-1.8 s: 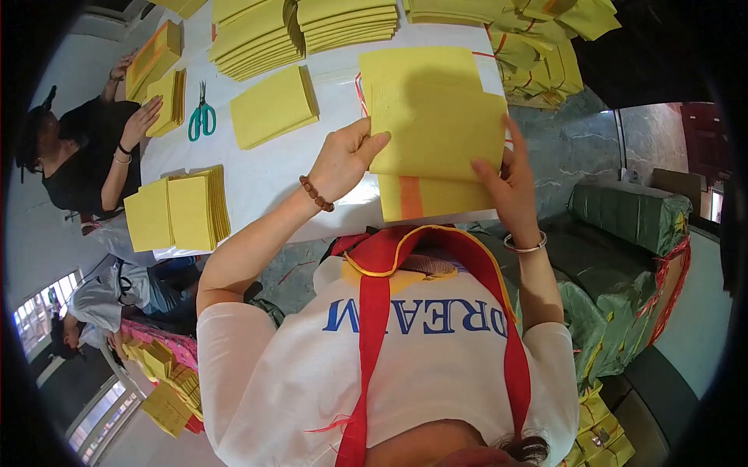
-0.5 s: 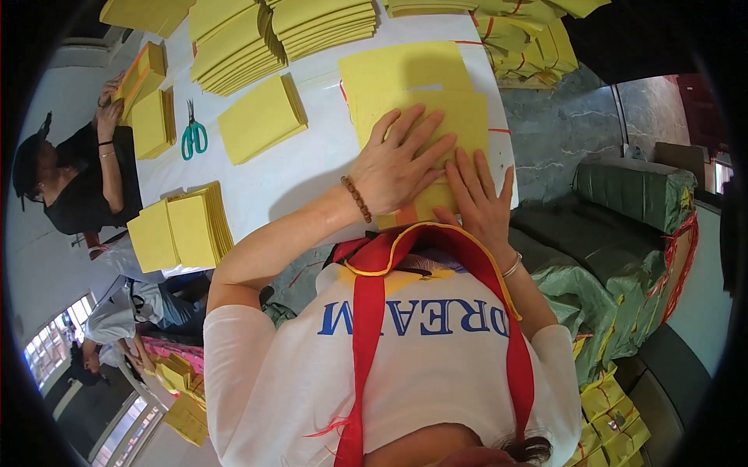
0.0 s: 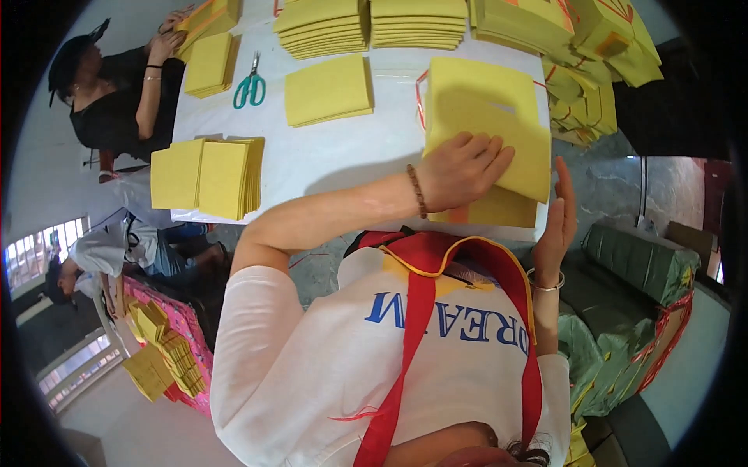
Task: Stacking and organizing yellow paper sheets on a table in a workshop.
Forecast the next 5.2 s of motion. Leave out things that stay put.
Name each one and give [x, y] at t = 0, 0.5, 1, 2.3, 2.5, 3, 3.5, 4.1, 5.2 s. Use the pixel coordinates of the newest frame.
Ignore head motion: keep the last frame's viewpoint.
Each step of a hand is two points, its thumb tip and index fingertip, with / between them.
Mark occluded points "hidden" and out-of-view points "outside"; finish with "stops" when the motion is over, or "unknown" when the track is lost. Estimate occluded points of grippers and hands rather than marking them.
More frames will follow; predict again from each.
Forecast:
bunch of yellow paper sheets: [491, 146] [327, 86] [330, 89] [326, 84] stops
bunch of yellow paper sheets: hidden [486, 139] [486, 139] [488, 139] [487, 135] [486, 146] [498, 151] [487, 143] [488, 143]
left hand: [481, 171]/[506, 148] [322, 102]/[331, 80] [347, 122]/[336, 90] [460, 188]/[455, 186] [456, 179]/[453, 179] [417, 163]/[453, 150] [438, 158]/[428, 159] [439, 143]/[423, 155] [490, 186]/[505, 149]
right hand: [557, 198]/[560, 165] [537, 196]/[536, 173] [525, 198]/[527, 177] [540, 193]/[521, 178] [523, 199]/[525, 179] [525, 197]/[535, 176] [518, 191]/[523, 172] [517, 174]/[533, 144] [477, 214]/[500, 176]

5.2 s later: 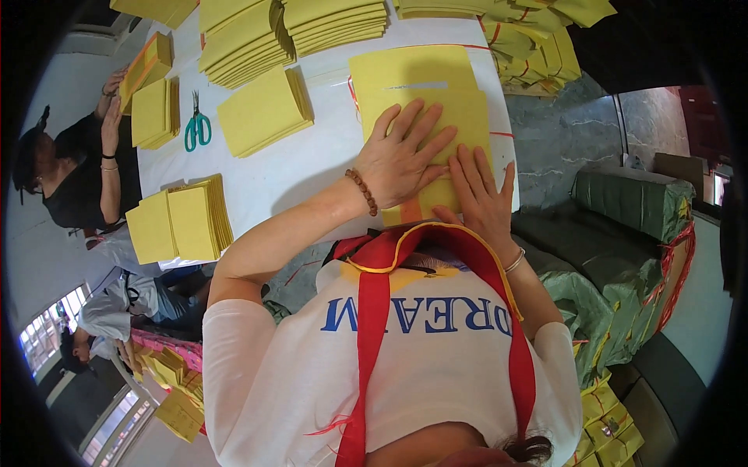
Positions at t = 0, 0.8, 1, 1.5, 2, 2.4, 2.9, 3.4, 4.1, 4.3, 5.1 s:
bunch of yellow paper sheets: [424, 132] [279, 106] [252, 113] [262, 110] [263, 107] [257, 109] stops
left hand: [443, 172]/[449, 130] [285, 126]/[284, 92] [257, 126]/[260, 101] [283, 131]/[272, 104] [284, 129]/[272, 105] [276, 129]/[264, 103] [397, 213]/[404, 193] [395, 186]/[391, 184] [383, 187]/[403, 153] [369, 171]/[391, 153] [373, 130]/[367, 144]
right hand: [436, 204]/[451, 159] [527, 171]/[521, 143] [491, 173]/[487, 152] [482, 179]/[480, 157] [478, 180]/[478, 156] [472, 179]/[472, 155] [476, 171]/[472, 155] [472, 192]/[473, 158] [475, 169]/[478, 146] [479, 168]/[487, 142] [468, 142]/[475, 110]

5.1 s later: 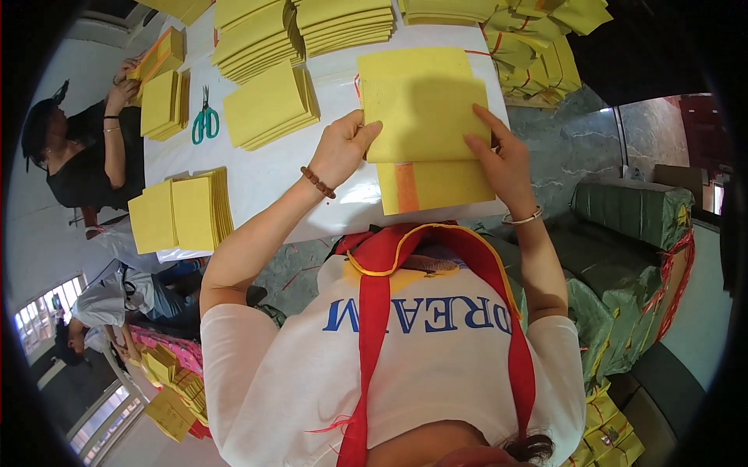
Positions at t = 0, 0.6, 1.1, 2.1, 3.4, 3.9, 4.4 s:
bunch of yellow paper sheets: [427, 120] [427, 119] [424, 120] [254, 99] stops
left hand: [377, 124]/[371, 138] [385, 109]/[370, 80] [426, 185]/[438, 131] [255, 116]/[262, 89] [367, 179]/[382, 145] [400, 202]/[403, 190] [400, 182]/[397, 180]
right hand: [468, 137]/[476, 108] [467, 134]/[472, 107] [445, 188]/[453, 148] [469, 176]/[500, 133] [470, 176]/[473, 152] [476, 166]/[467, 154] [499, 157]/[467, 154]

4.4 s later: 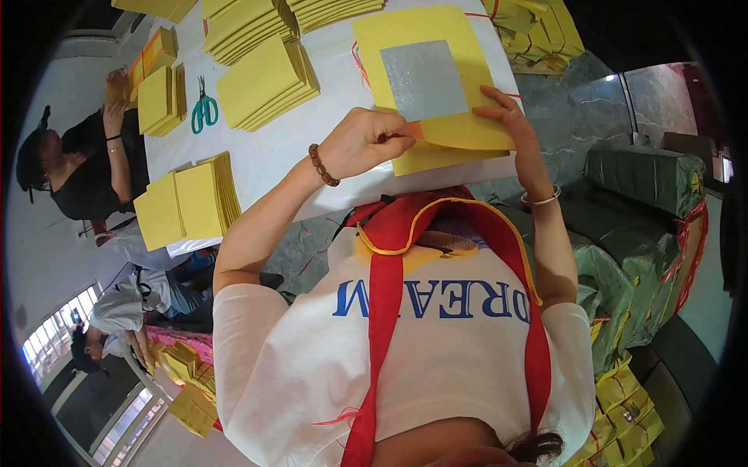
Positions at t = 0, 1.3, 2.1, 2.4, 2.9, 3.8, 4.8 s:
bunch of yellow paper sheets: [424, 81] [424, 66] [430, 102] [435, 83] [431, 83] [431, 84] [236, 59]
left hand: [408, 143]/[405, 143] [387, 99]/[397, 82] [378, 143]/[398, 127] [378, 114]/[377, 105] [382, 108]/[361, 67] [449, 126]/[454, 77] [240, 90]/[242, 52]
right hand: [509, 112]/[476, 112] [489, 112]/[487, 86] [499, 146]/[492, 133] [485, 115]/[482, 95] [476, 106]/[478, 89] [455, 140]/[465, 97] [480, 141]/[459, 119]

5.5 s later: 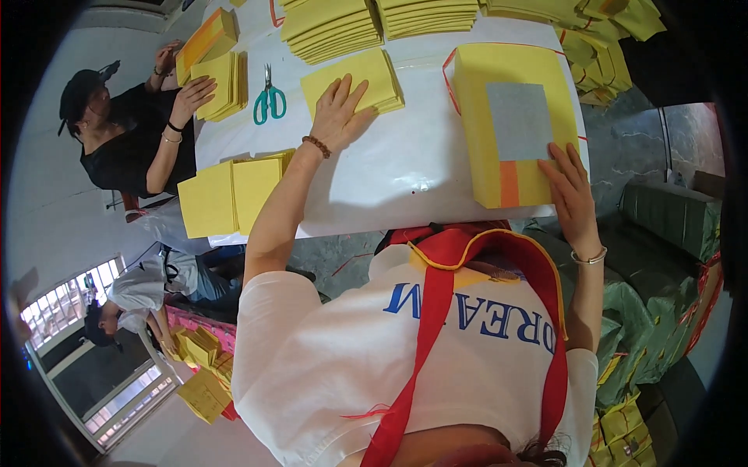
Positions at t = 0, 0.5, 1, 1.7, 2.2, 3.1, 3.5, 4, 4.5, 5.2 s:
bunch of yellow paper sheets: [519, 121] [519, 121] [520, 124] [525, 124] [524, 122] [538, 140] [529, 137] [527, 134] [535, 131] [413, 52]
left hand: [369, 113]/[366, 86] [356, 75]/[354, 71] [494, 203]/[500, 179] [489, 170]/[482, 168] [485, 168]/[482, 167] [481, 145]/[477, 143] [478, 136]/[481, 141] [477, 107]/[462, 85] [526, 161]/[538, 122] [388, 81]/[415, 40]
right hand: [555, 184]/[544, 163] [553, 180]/[543, 160] [551, 177]/[544, 161] [554, 190]/[563, 139] [560, 175]/[557, 146] [566, 169]/[565, 147] [557, 152]/[556, 130] [554, 147]/[556, 126] [532, 179]/[549, 129] [623, 147]/[610, 121]

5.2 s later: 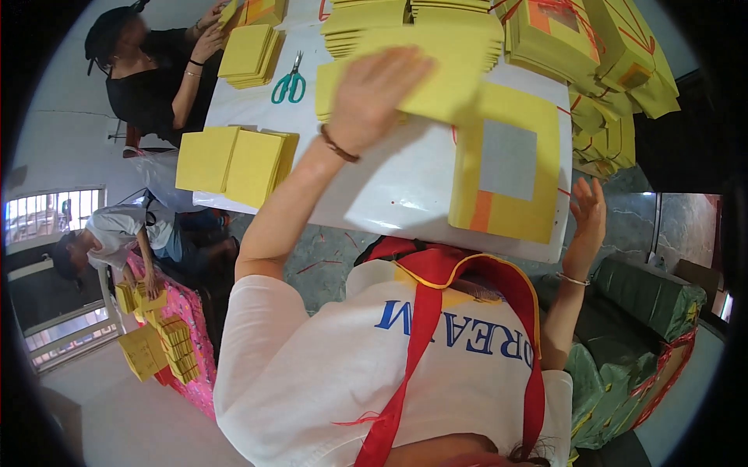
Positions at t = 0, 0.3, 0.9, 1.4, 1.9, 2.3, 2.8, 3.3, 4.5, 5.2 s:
bunch of yellow paper sheets: [423, 70] [360, 86] [358, 85] [352, 75] stops
left hand: [397, 94]/[430, 62] [359, 109]/[370, 86] [354, 112]/[372, 80] [467, 226]/[479, 197] [478, 204]/[468, 200] [473, 199]/[462, 203] [468, 194]/[465, 201] [463, 190]/[481, 174] [464, 158]/[460, 145] [515, 191]/[528, 157]
right hand: [602, 203]/[595, 179] [580, 200]/[578, 182] [527, 203]/[533, 178] [534, 201]/[536, 178] [575, 186]/[543, 171] [576, 185]/[543, 169] [566, 191]/[545, 170] [543, 200]/[541, 181] [536, 181]/[540, 158] [534, 178]/[539, 158]

